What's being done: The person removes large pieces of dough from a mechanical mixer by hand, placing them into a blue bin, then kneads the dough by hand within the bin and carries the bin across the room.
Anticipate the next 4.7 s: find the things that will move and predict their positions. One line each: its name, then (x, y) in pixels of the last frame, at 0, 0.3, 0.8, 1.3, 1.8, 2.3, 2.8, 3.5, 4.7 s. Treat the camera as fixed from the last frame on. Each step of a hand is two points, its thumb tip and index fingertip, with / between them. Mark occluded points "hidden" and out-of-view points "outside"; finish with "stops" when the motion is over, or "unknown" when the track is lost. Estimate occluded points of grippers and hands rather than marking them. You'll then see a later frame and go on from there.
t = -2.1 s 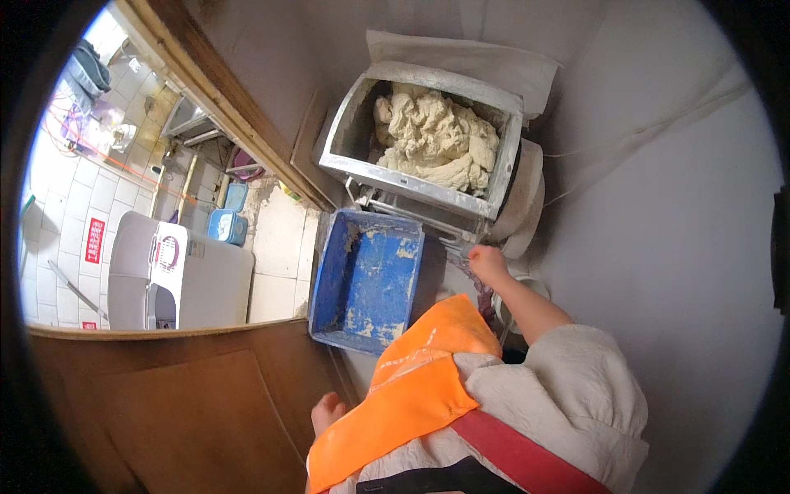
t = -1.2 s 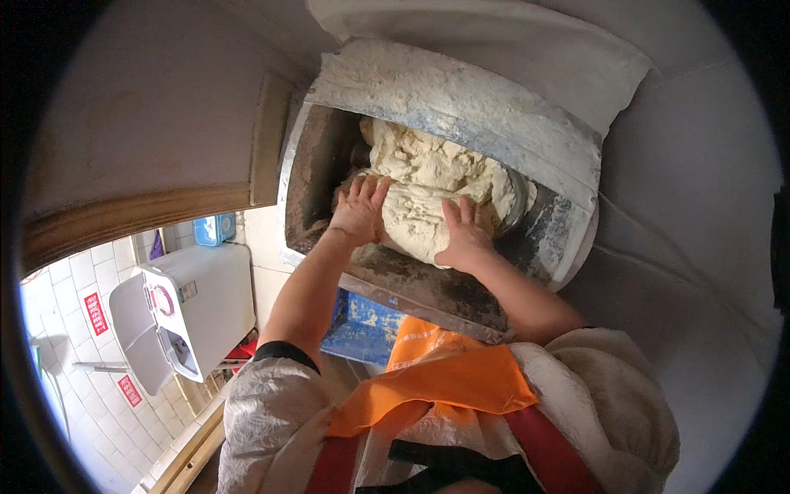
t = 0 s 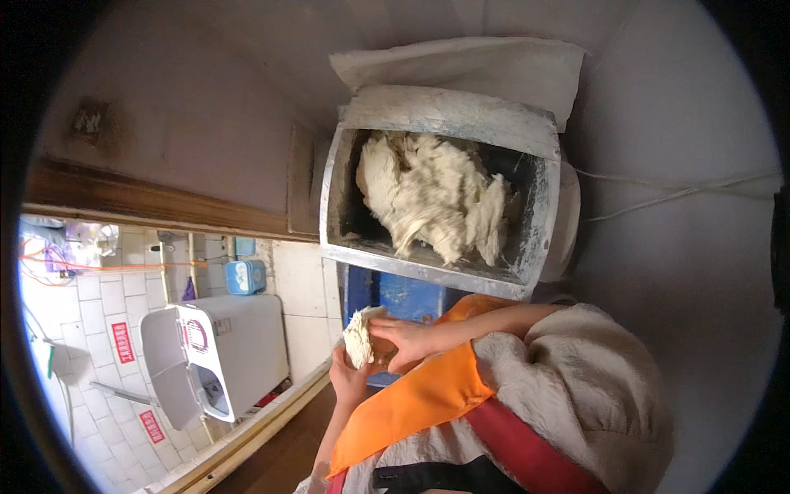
pale dough: (360, 336) (439, 190) (436, 207) (423, 202) (413, 192) (434, 211) (434, 206) (411, 227) (442, 183)
left hand: (371, 361)/(349, 345) (374, 319)/(357, 300) (399, 208)/(371, 215) (406, 212)/(415, 231) (401, 223)/(413, 216) (404, 197)/(386, 214) (404, 201)/(406, 204) (374, 261)/(384, 247) (376, 319)/(371, 313)
right hand: (385, 358)/(369, 329) (461, 215)/(467, 205) (435, 220)/(449, 195) (437, 203)/(453, 180) (431, 229)/(438, 216) (450, 177)/(463, 190) (460, 195)/(468, 198) (423, 239)/(426, 219) (472, 237)/(471, 233)

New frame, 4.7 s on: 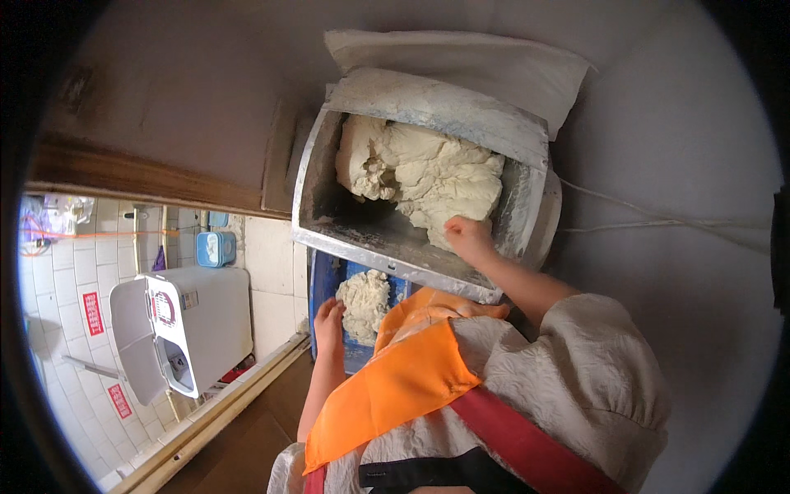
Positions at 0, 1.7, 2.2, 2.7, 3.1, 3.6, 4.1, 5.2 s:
pale dough: (422, 175) (395, 195) (408, 199) (368, 223) (317, 354) (371, 198) (365, 214) (307, 259)
left hand: (341, 305)/(337, 299) (389, 206)/(382, 224) (373, 196)/(393, 201) (325, 231)/(356, 223) (304, 339)/(319, 322) (331, 314)/(329, 311) (421, 246)/(423, 246) (333, 321)/(311, 315)
right hand: (446, 233)/(446, 229) (431, 170)/(430, 190) (438, 177)/(429, 196) (377, 229)/(355, 244) (339, 373)/(314, 373) (435, 181)/(453, 169) (445, 229)/(449, 207) (333, 285)/(313, 245)

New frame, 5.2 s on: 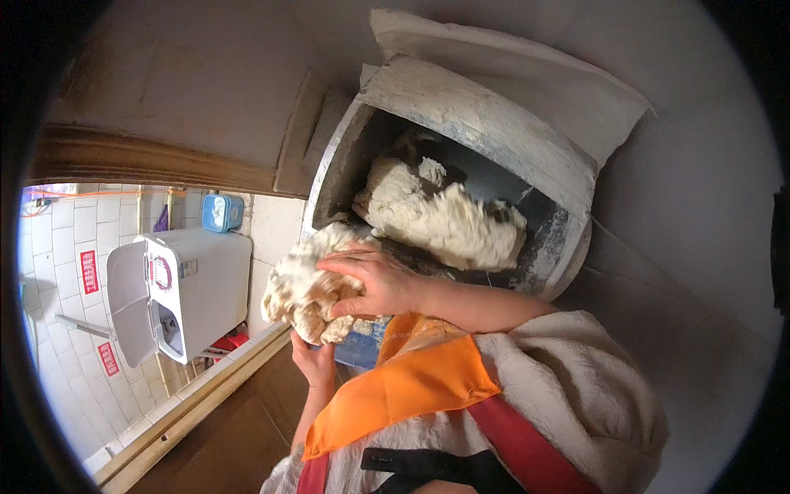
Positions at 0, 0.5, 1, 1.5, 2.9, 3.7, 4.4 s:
pale dough: (316, 284) (415, 203) (415, 203) (415, 203) (431, 197) stops
left hand: (334, 333)/(312, 322) (350, 318)/(346, 307) unknown
right hand: (340, 316)/(324, 268) (442, 276)/(438, 269) (435, 308)/(444, 284) (436, 306)/(445, 280) (498, 210)/(497, 196) (387, 355)/(376, 331) (461, 268)/(463, 263)

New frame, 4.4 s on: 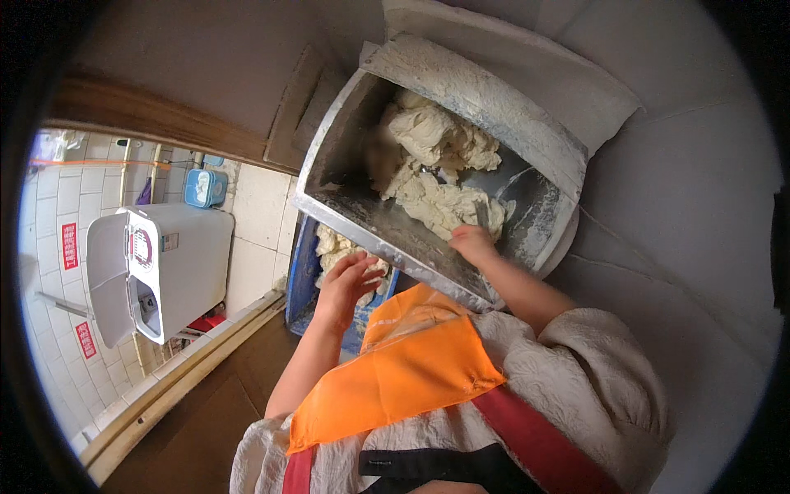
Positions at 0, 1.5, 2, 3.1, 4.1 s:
pale dough: (438, 161) (379, 268) (411, 179) (407, 175) (284, 292)
left hand: (361, 261)/(366, 254) (331, 283)/(272, 263) (350, 303)/(336, 285) (368, 201)/(364, 212) (231, 310)/(253, 273)
right hand: (450, 243)/(452, 238) (411, 285)/(383, 230) (436, 265)/(436, 251) (419, 177)/(432, 175) (329, 391)/(333, 334)

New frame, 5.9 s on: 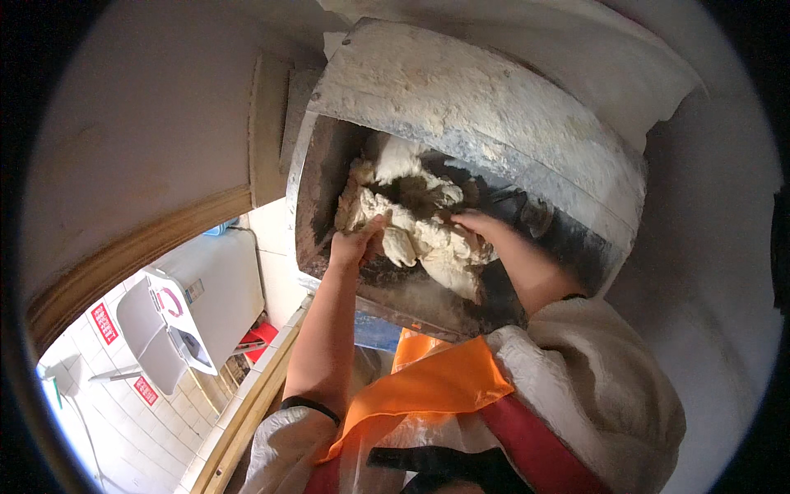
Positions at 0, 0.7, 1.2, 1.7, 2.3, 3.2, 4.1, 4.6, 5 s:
pale dough: (413, 225) (421, 248) (410, 271) (410, 239) (421, 293) (337, 312) (344, 344) (338, 307) (338, 307)
left hand: (377, 217)/(371, 236) (379, 246)/(377, 242) (360, 311)/(356, 293) (347, 226)/(320, 229) (375, 386)/(364, 369) (347, 379)/(347, 375) (328, 383)/(327, 353) (333, 344)/(332, 340) (339, 333)/(336, 324)
right hand: (448, 212)/(458, 227) (461, 245)/(482, 240) (442, 283)/(453, 266) (480, 223)/(510, 204) (470, 342)/(463, 300) (371, 395)/(364, 388) (362, 373)/(345, 342) (354, 362)/(340, 349) (425, 335)/(423, 329)

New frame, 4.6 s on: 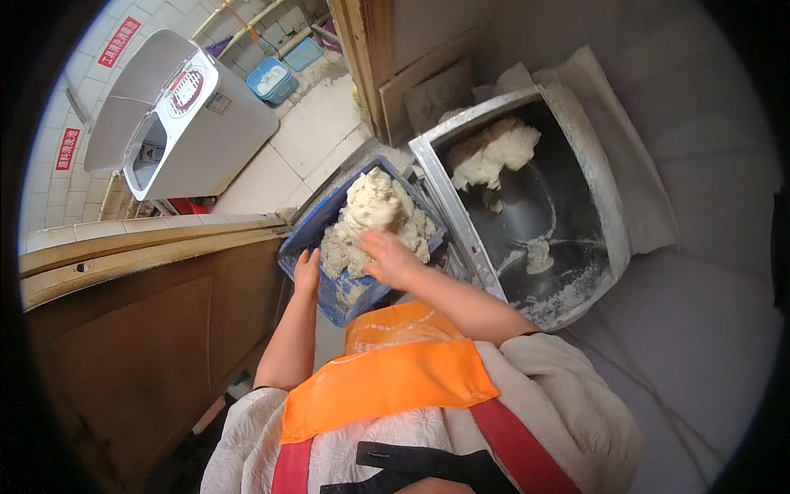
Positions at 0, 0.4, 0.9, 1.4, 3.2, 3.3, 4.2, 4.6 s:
pale dough: (377, 222) (377, 222) (377, 222) hidden (452, 243) (435, 235) (379, 218) (379, 218)
left hand: (317, 249)/(307, 251) (361, 232)/(353, 226) (477, 168)/(484, 156) (463, 181)/(466, 173) (268, 321)/(265, 315) (267, 331)/(264, 326) (356, 263)/(352, 260) (373, 263)/(369, 264)
right hand: (364, 263)/(362, 240) (472, 266)/(470, 261) (492, 220)/(489, 221) (463, 249)/(465, 250) (489, 249)/(504, 230) (470, 238)/(486, 221) (731, 400)/(740, 403) unknown

